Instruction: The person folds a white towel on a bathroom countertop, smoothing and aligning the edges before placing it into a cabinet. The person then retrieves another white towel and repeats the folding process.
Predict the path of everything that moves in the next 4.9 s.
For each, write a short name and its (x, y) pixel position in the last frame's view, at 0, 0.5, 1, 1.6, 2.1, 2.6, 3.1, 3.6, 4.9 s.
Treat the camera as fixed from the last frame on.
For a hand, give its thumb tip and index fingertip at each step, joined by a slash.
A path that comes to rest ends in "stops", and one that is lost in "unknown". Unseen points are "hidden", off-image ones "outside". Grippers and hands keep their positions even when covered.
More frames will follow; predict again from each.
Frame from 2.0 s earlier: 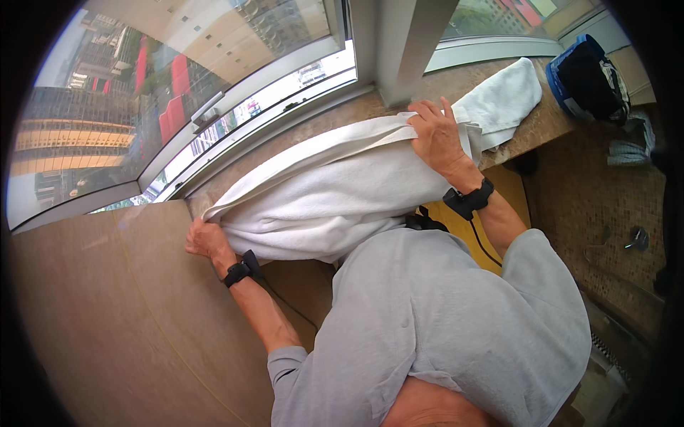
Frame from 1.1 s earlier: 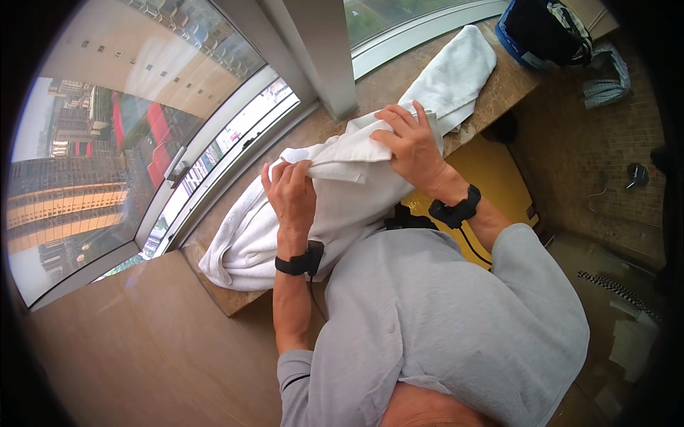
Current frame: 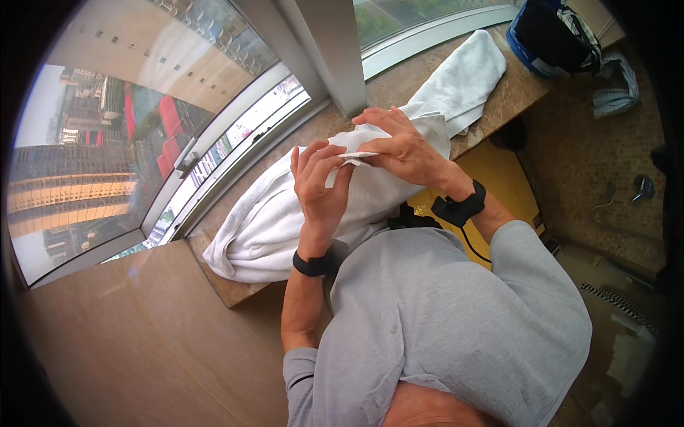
large white towel: (361, 192) (361, 193) (350, 202) (324, 200) (312, 208) (304, 214) (306, 211) (301, 216) (286, 241)
left hand: (348, 166)/(343, 162) (344, 159)/(338, 159) (334, 174)/(327, 162) (208, 195)/(207, 190) (188, 233)/(200, 254) (190, 260)/(195, 259) (211, 259)/(218, 265) (218, 283)/(223, 278) (205, 283)/(205, 277)
right hand: (367, 160)/(360, 155) (365, 164)/(357, 158) (348, 176)/(345, 166) (363, 161)/(371, 151) (357, 145)/(355, 127) (348, 163)/(350, 152) (343, 141)/(349, 138) (322, 167)/(317, 156) (281, 219)/(287, 212)

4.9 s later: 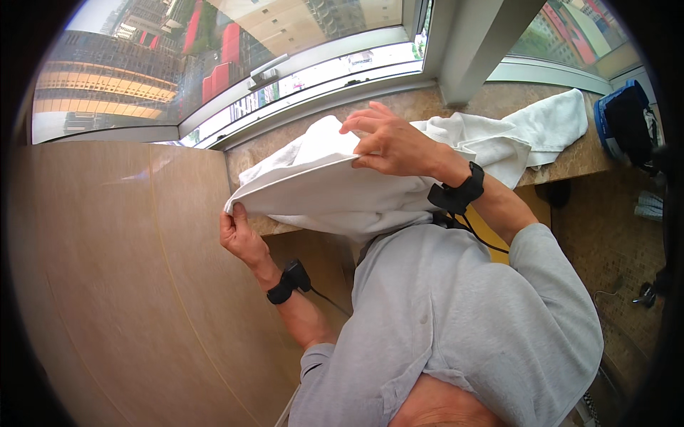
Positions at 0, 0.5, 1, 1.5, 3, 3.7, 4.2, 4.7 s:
large white towel: (347, 192) (334, 196) (328, 202) (326, 194) (386, 173) (391, 171) (412, 168) (413, 168)
left hand: (236, 202)/(238, 197) (242, 210)/(237, 199) (263, 211)/(264, 207) (270, 187)/(263, 184) (272, 183)/(262, 174) (241, 181)/(235, 175) (240, 173)/(236, 168) (240, 172)/(236, 167)
right hand: (356, 168)/(364, 165) (354, 181)/(351, 179) (335, 188)/(322, 174) (343, 202)/(344, 195) (443, 183)/(444, 180) (488, 174)/(485, 170) (507, 184)/(509, 182) (500, 189)/(508, 191)

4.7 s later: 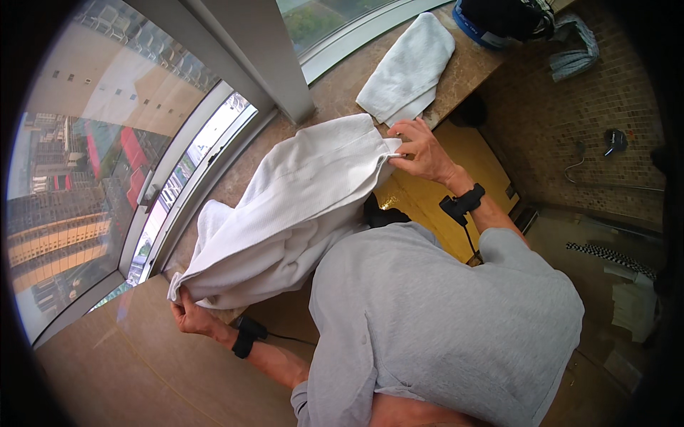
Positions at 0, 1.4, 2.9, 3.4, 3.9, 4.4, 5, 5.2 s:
large white towel: (299, 201) (288, 209) (282, 223) (280, 223) (290, 215) (297, 219) (301, 213) (299, 211)
left hand: (179, 287)/(175, 284) (191, 278)/(187, 280) (215, 291)/(191, 288) (215, 309)/(206, 308) (275, 222)/(268, 217) (274, 217)/(268, 205) (287, 218)/(280, 214) (276, 213)/(270, 208)
right hand: (393, 161)/(403, 157) (386, 149)/(385, 142) (319, 194)/(312, 192) (318, 179)/(310, 179) (316, 182)/(311, 181) (305, 192)/(307, 187) (304, 192)/(303, 187) (317, 183)/(311, 178)

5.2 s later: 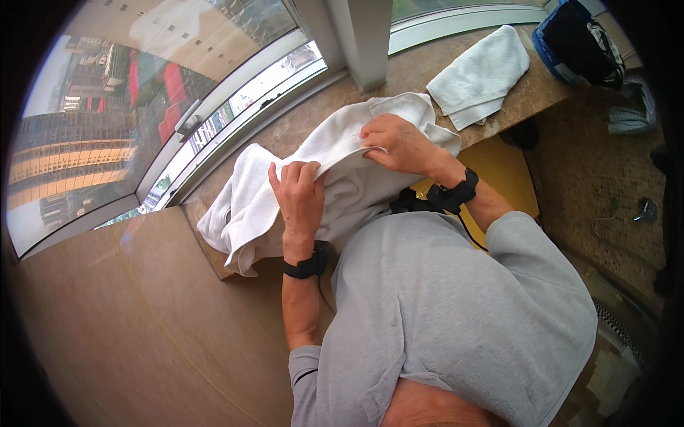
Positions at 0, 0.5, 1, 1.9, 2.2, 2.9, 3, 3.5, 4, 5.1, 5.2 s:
large white towel: (344, 176) (345, 174) (347, 175) (347, 169) (345, 165) (354, 139) (354, 138) (372, 154) (364, 156) (355, 165) (360, 162)
left hand: (320, 173)/(316, 165) (320, 166)/(321, 163) (328, 170)/(332, 160) (331, 176)/(330, 171) (316, 177)/(320, 162) (350, 172)/(350, 153) (356, 172)/(359, 162) (346, 171)/(352, 167) (351, 186)/(355, 185) (339, 170)/(341, 160) (333, 161)/(334, 152)
right hand: (369, 154)/(366, 147) (366, 158)/(369, 151) (366, 156)/(368, 149) (368, 164)/(371, 158) (371, 168)/(373, 161) (372, 170)/(374, 164) (374, 173)/(374, 167) (437, 149)/(430, 138) (394, 118)/(388, 116) (419, 120)/(414, 116) (425, 118)/(420, 109)

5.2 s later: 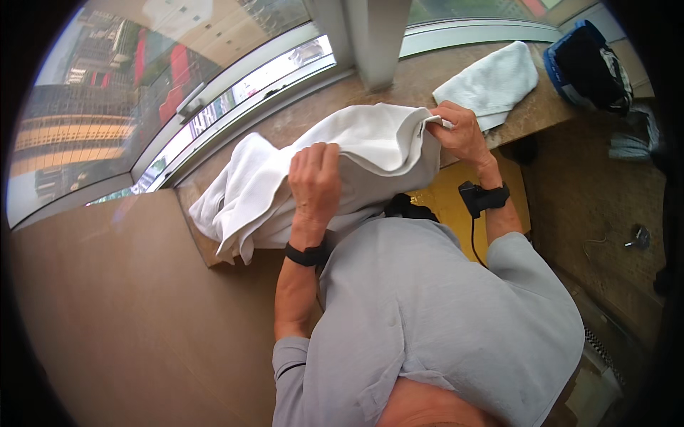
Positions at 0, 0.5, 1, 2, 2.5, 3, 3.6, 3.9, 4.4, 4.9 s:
large white towel: (361, 160) (367, 160) (367, 157) (354, 176) (339, 181) (354, 182) (339, 182) (340, 182) (308, 179) (303, 169)
left hand: (334, 157)/(336, 147) (325, 147)/(316, 153) (317, 136)/(307, 151) (336, 138)/(328, 144) (328, 143)/(328, 149) (346, 165)/(342, 158) (337, 171)/(331, 167) (329, 172)/(326, 160) (240, 196)/(234, 184) (236, 162)/(233, 175)
right hand: (430, 124)/(427, 115) (447, 116)/(450, 112) (434, 109)/(444, 120) (361, 158)/(377, 159) (345, 174)/(350, 166) (361, 153)/(347, 135) (351, 157)/(355, 152) (351, 149)/(350, 146) (348, 91)/(343, 85) (329, 105)/(340, 102)

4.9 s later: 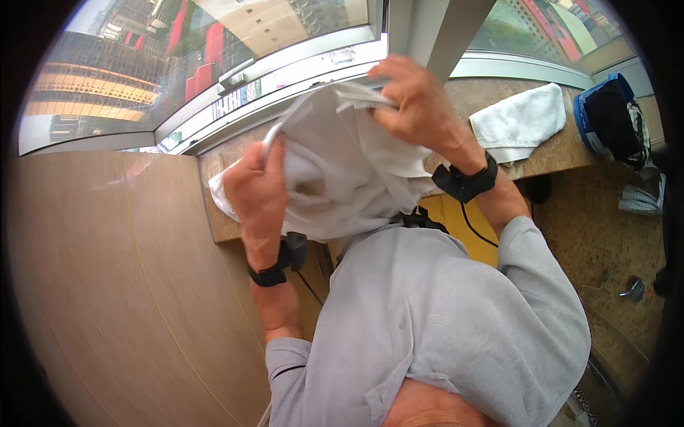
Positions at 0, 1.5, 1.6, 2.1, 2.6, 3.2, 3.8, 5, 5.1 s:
large white towel: (342, 160) (284, 72) (303, 101) (355, 145) (364, 177) (372, 166) (368, 157) (385, 147) (385, 146)
left hand: (278, 140)/(271, 152) (57, 102)/(59, 117) (116, 129)/(111, 143) (281, 149)/(270, 167) (322, 183)/(313, 208) (368, 192)/(358, 202) (391, 189)/(383, 195) (357, 190)/(351, 193) (367, 192)/(362, 197)
right hand: (378, 106)/(388, 105) outside outside (380, 72)/(389, 69) (390, 140)/(402, 137) (382, 159)/(394, 160) (384, 177)/(389, 175) (396, 75)/(397, 84) (399, 76)/(398, 87)

